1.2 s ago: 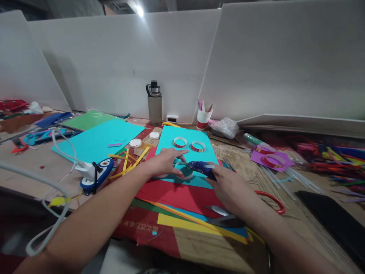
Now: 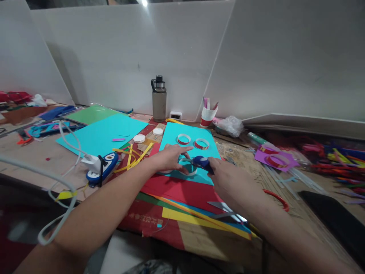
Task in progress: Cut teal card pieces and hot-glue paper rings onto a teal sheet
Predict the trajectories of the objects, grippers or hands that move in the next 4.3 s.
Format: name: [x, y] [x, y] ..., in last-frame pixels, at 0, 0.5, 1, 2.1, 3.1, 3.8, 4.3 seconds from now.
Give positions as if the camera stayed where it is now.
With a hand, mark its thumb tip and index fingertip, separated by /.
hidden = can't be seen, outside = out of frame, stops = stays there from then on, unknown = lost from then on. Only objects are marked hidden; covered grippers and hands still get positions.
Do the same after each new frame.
left hand: [189, 174]/[195, 148] [189, 174]/[194, 149] [189, 174]/[193, 156] [191, 173]/[195, 161] stops

